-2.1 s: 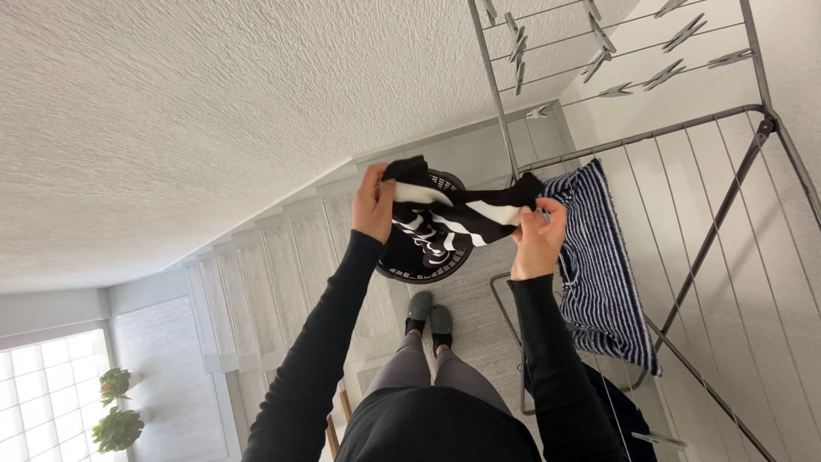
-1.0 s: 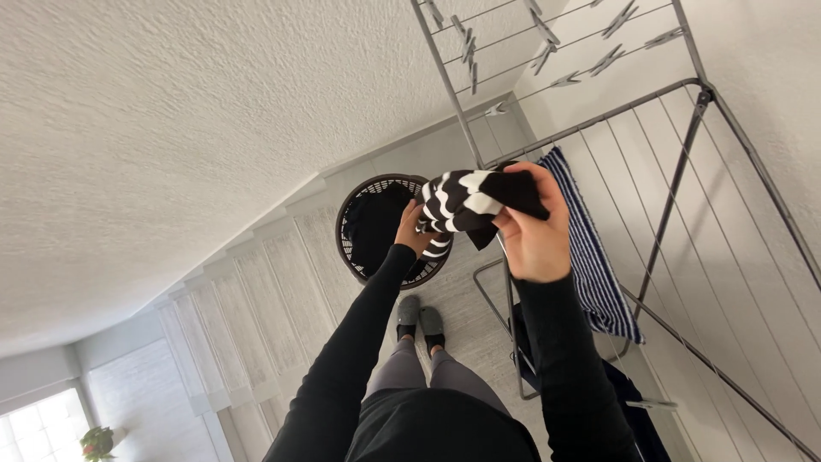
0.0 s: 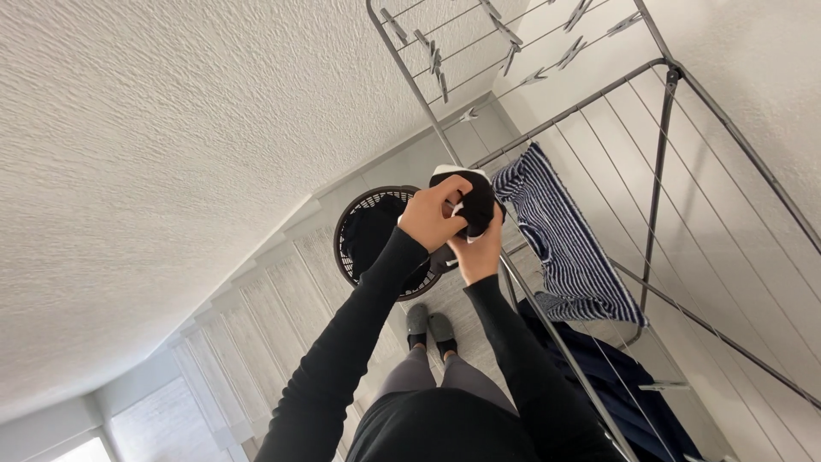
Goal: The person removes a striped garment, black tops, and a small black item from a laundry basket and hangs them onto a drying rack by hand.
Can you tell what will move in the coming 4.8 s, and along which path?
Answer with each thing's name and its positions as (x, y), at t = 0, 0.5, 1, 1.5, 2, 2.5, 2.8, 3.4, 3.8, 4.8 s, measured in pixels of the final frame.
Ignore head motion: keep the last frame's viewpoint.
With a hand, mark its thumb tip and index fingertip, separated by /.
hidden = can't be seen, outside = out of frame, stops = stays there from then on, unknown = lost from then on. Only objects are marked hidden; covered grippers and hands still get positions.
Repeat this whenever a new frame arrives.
black and white striped garment: (467, 205) (501, 199) (546, 217) (697, 263) outside outside outside outside outside (783, 453)
left hand: (457, 217)/(470, 188) (442, 266)/(412, 201) (465, 203)/(466, 201) (565, 233)/(567, 237) (698, 304)/(700, 314) (708, 368)/(706, 349) (710, 376)/(716, 375) (763, 424)/(777, 416) (728, 408)/(745, 402) (748, 449)/(758, 439)
right hand: (477, 208)/(481, 195) (514, 195)/(532, 196) (605, 224)/(588, 227) outside/(760, 294) outside outside outside outside outside outside/(778, 447)

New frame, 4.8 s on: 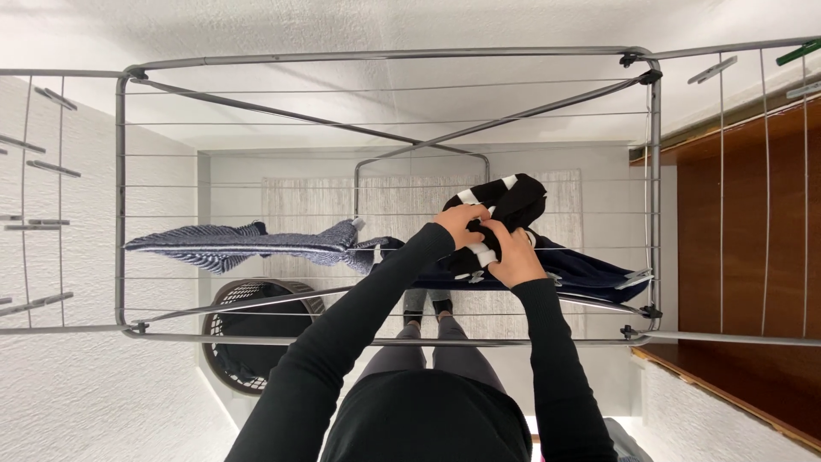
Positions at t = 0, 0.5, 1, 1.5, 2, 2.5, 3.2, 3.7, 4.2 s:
black and white striped garment: (498, 216) (495, 225) (479, 217) (477, 208) (475, 215) (487, 206) (528, 204) (519, 183) (490, 188)
left hand: (486, 237)/(489, 218) (479, 238)/(472, 214) (432, 212)/(430, 193) (375, 190)/(370, 180) (325, 223)/(328, 184) (317, 191)/(316, 181) (343, 216)/(344, 182) (329, 179)/(316, 153) (354, 187)/(349, 168)
right hand: (495, 265)/(484, 222) (530, 249)/(544, 213) (527, 239)/(532, 221) (580, 216)/(594, 191) (603, 244)/(609, 191) (687, 229)/(674, 201) (716, 188)/(708, 173) (699, 149)/(688, 134) (623, 180)/(612, 166)

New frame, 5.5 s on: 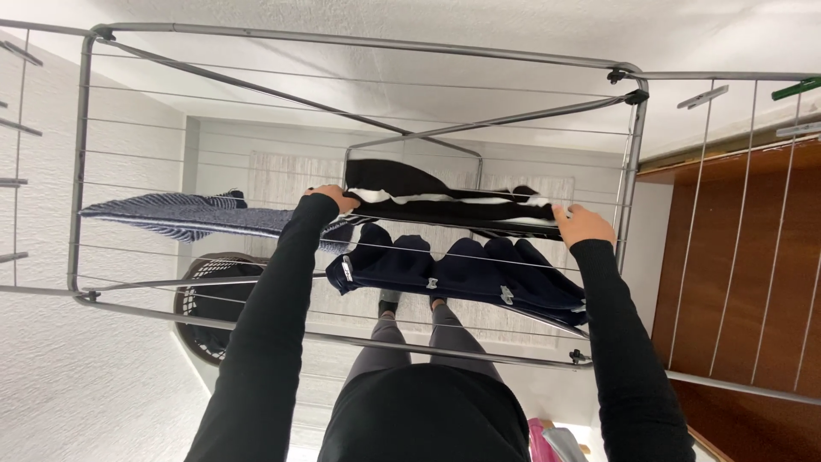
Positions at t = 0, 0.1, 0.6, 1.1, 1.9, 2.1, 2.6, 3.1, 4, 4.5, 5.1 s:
black and white striped garment: (449, 205) (449, 205) (447, 222) (448, 220) (455, 226) (463, 226) (464, 210) (466, 224) (468, 222) (471, 225) (453, 221)
left hand: (355, 202)/(340, 202) (351, 200)/(338, 204) (337, 194)/(336, 187) (303, 213)/(299, 209) (303, 214)/(299, 208) (295, 210)/(297, 206) (303, 195)/(316, 195) (314, 201)/(325, 200) (328, 203)/(335, 200) (329, 209)/(338, 207) (402, 211)/(409, 202)
right hand: (553, 204)/(572, 212) (555, 205)/(570, 212) (560, 210)/(566, 221) (608, 236)/(609, 234) (605, 243)/(617, 237) (629, 228)/(636, 221) (615, 212)/(611, 211) (601, 237)/(595, 225) (604, 240)/(598, 234) (605, 247)/(596, 232) (506, 222)/(502, 212)

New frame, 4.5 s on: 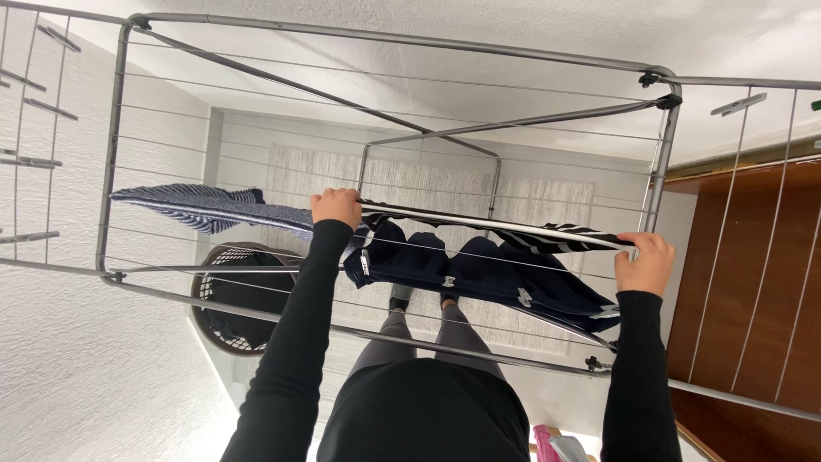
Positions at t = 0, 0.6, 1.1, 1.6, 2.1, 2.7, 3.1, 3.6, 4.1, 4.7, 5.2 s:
black and white striped garment: (490, 226) (472, 221) stops
plain black garment: (244, 303) (244, 303) (244, 303) (244, 303) (244, 303) (244, 303) (244, 303) (244, 303) (244, 303) (267, 293) (245, 301)
left hand: (349, 202)/(358, 201) (424, 207)/(431, 199) (424, 223)/(432, 216) (321, 271)/(326, 262) (199, 363)/(202, 354) (100, 454)/(99, 447) (99, 449)/(96, 442) (143, 408)/(141, 402) (191, 387)/(189, 382) (213, 379)/(211, 375) (201, 383)/(200, 378)
right hand: (629, 254)/(619, 238) (529, 224)/(525, 213) (459, 220)/(455, 215) (350, 258)/(347, 257) (221, 341)/(219, 339) (126, 391)/(118, 392) (141, 366)/(132, 364) (183, 357)/(177, 357) (234, 345)/(226, 347) (261, 339)/(252, 347) (237, 332)/(232, 339)

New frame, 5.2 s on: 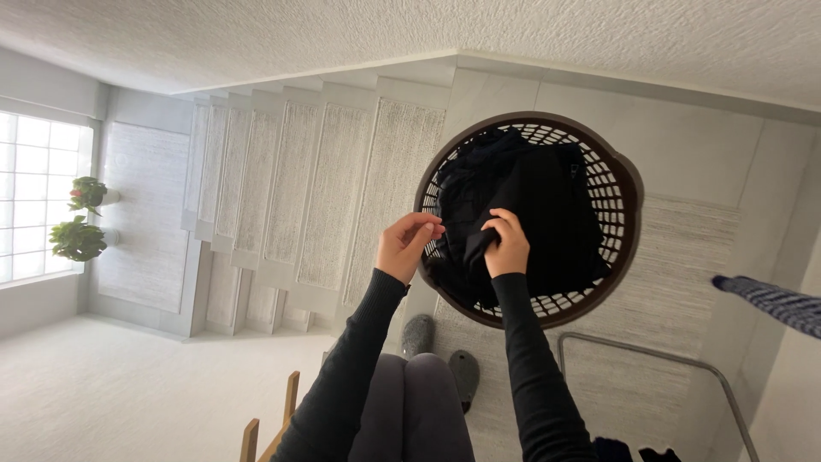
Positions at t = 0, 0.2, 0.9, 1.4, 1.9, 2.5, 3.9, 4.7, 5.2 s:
plain black garment: (536, 225) (545, 224) (616, 271) (708, 380) outside outside outside outside hidden
left hand: (431, 223)/(441, 220) (447, 233)/(460, 230) (475, 321)/(474, 296) outside/(565, 458) outside outside unknown
right hand: (495, 233)/(486, 230) (531, 240)/(521, 238) (766, 354)/(773, 387) unknown

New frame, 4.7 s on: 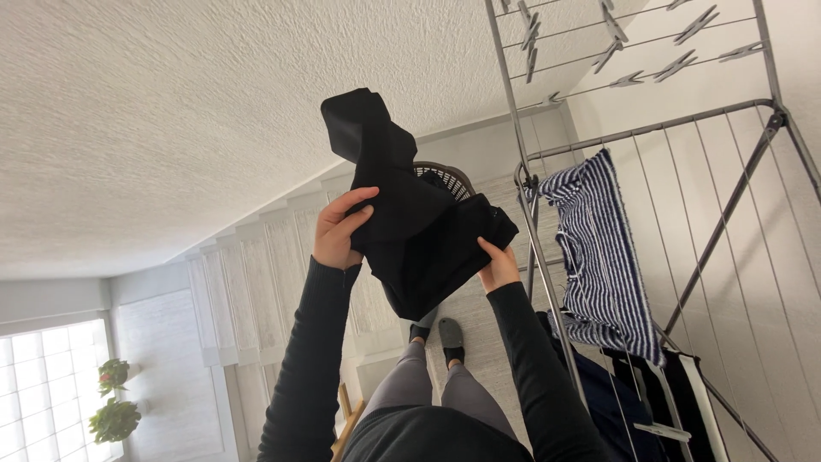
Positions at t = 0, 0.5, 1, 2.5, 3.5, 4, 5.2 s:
plain black garment: (413, 228) (454, 223) (553, 214) (664, 243) (648, 257) (640, 247) (630, 258)
left hand: (370, 209)/(371, 190) (403, 191)/(408, 173) (498, 167)/(507, 152) (655, 197)/(663, 181) (672, 250)/(704, 246) (707, 289)/(751, 251) (666, 278)/(694, 256)
right hand: (478, 237)/(487, 232) (537, 234)/(538, 229) (663, 274)/(666, 261) (732, 317)/(755, 333) (701, 323)/(712, 319) (708, 321)/(713, 314) (709, 316)/(732, 314)

